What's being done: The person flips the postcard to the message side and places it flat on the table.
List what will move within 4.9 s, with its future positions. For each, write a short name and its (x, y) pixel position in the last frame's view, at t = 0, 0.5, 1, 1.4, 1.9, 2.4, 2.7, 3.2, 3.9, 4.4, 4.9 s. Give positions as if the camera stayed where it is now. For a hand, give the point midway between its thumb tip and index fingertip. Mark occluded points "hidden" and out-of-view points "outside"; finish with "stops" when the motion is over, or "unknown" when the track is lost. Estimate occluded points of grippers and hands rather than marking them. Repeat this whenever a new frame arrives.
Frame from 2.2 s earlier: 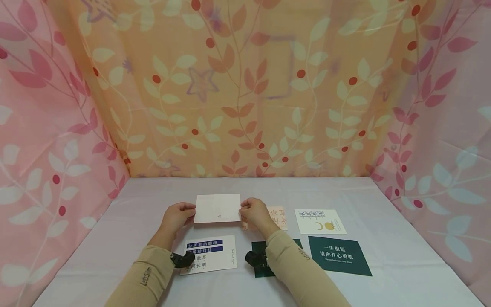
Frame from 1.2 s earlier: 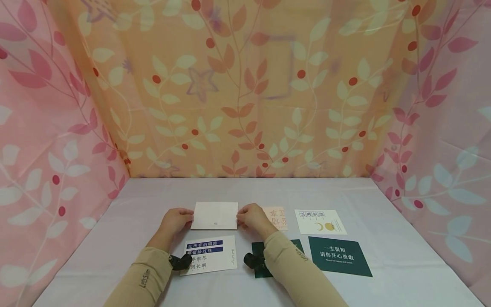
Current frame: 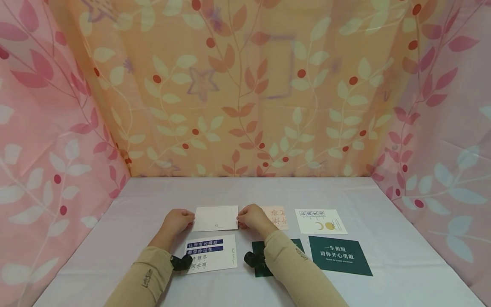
left hand: (192, 219) (192, 220) (191, 219) (198, 214) (209, 210) (219, 208) (225, 207) (231, 208) (237, 210) stops
right hand: (236, 220) (236, 220) (236, 217) (242, 211) (255, 208) (266, 205) (273, 205) (282, 205) (288, 209) (289, 212) (287, 213)

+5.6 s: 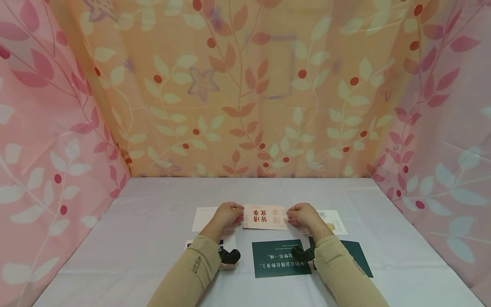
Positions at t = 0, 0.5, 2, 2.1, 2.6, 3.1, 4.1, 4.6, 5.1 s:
peach postcard with red Chinese characters: (265, 217) (266, 216) (265, 214) (265, 213) (264, 212) (264, 211) (265, 210) stops

